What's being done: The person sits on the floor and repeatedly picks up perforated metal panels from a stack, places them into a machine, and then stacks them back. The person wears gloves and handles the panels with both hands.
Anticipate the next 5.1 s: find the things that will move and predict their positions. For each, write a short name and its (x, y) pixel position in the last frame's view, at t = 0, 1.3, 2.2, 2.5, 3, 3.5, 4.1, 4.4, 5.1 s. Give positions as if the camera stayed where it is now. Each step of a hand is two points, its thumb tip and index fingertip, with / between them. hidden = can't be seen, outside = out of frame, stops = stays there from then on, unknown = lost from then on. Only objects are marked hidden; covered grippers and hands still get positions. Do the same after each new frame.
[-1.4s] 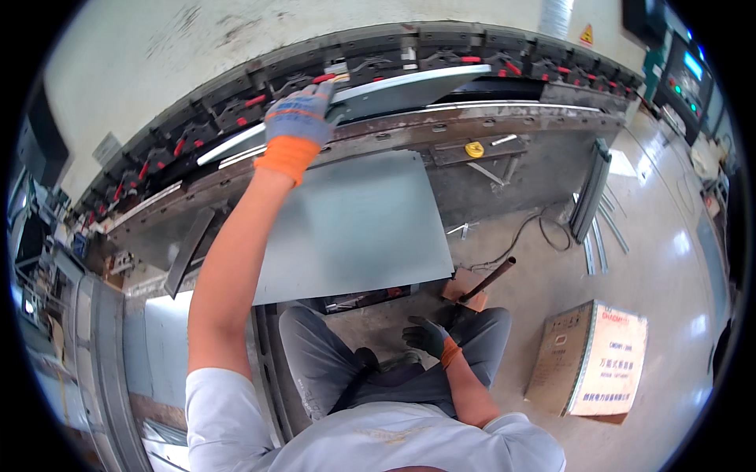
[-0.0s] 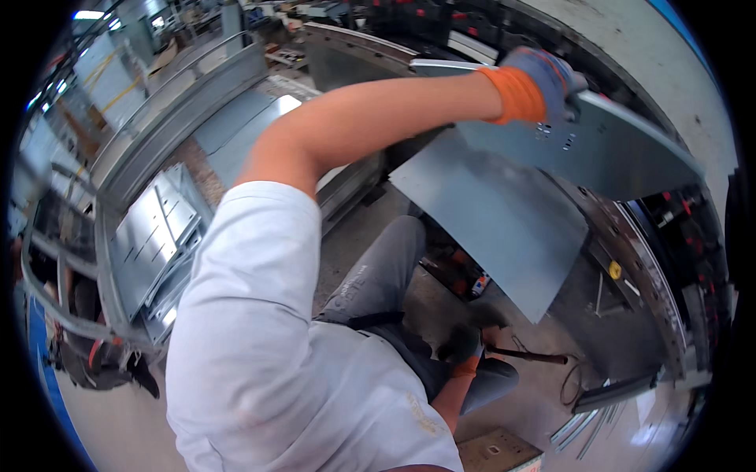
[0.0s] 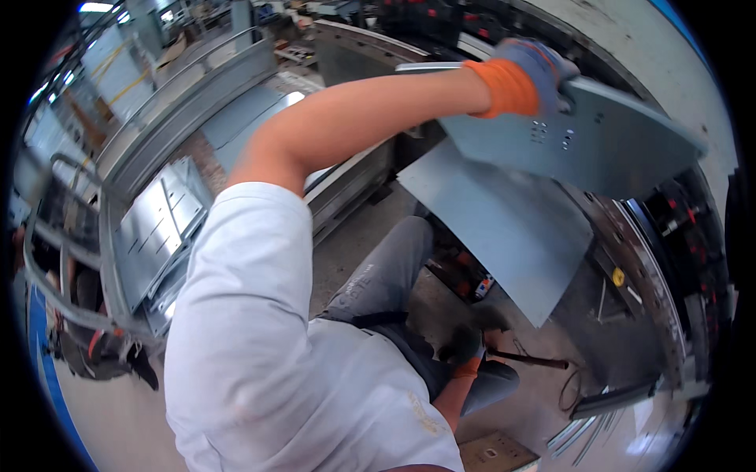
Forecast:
perforated metal panel with bent edges: (565, 132) (159, 223) (180, 202) stops
perforated metal panel: (501, 222) (501, 222) (527, 257) (524, 264) (531, 287) (532, 210) (544, 213) stops
left hand: (565, 106)/(566, 78) (190, 234)/(186, 237) (472, 309)/(490, 290) (444, 207)/(446, 208) (447, 227)/(463, 230) (467, 217)/(477, 213) (491, 218)/(500, 221) stops
right hand: (470, 336)/(467, 323) (457, 319)/(459, 308) (493, 311)/(491, 300) (501, 315)/(510, 314) (517, 367)/(530, 357) (595, 284)/(584, 269) (553, 325)/(551, 314) (558, 317)/(556, 308) (561, 314)/(564, 307)

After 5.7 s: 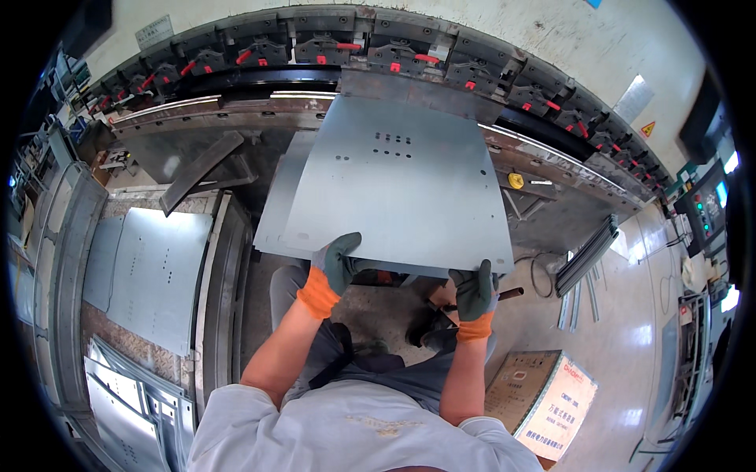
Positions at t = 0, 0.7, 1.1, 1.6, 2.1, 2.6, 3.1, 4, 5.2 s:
perforated metal panel: (404, 177) (434, 77) (432, 77) (432, 78) (445, 88) (477, 221) (477, 227) (409, 175) (413, 168)
left hand: (348, 234)/(359, 228) (267, 42)/(345, 61) (281, 29)/(338, 57) (288, 33)/(339, 55) (333, 63)/(348, 66) (438, 261)/(452, 255) (385, 208)/(389, 190) (336, 214)/(337, 201) (341, 206)/(349, 199)
right hand: (488, 267)/(480, 252) (494, 282)/(481, 262) (484, 284)/(470, 264) (480, 283)/(465, 264) (475, 279)/(459, 263) (421, 333)/(449, 302) (519, 322)/(526, 304) (492, 237)/(494, 223) (500, 234)/(500, 218)

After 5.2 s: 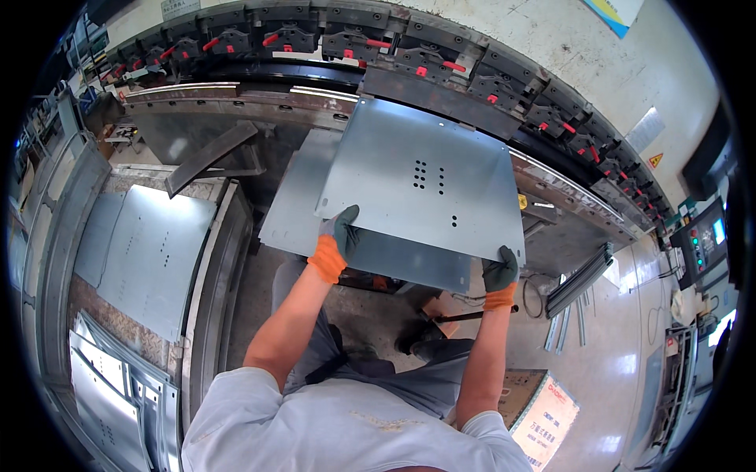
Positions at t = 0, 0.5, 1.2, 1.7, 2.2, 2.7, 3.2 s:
perforated metal panel: (428, 178) (431, 175) (470, 118) (471, 116) (470, 115) (456, 117) (472, 228)
left hand: (352, 208)/(361, 202) (353, 202)/(360, 196) (322, 68)/(384, 89) (343, 58)/(384, 78) (347, 60)/(384, 77) (352, 66)/(378, 70) (407, 266)/(422, 263)
right hand: (503, 251)/(505, 236) (509, 247)/(511, 233) (483, 288)/(465, 274) (436, 321)/(428, 312) (424, 334)/(417, 323) (421, 319)/(409, 311) (483, 313)/(471, 288)

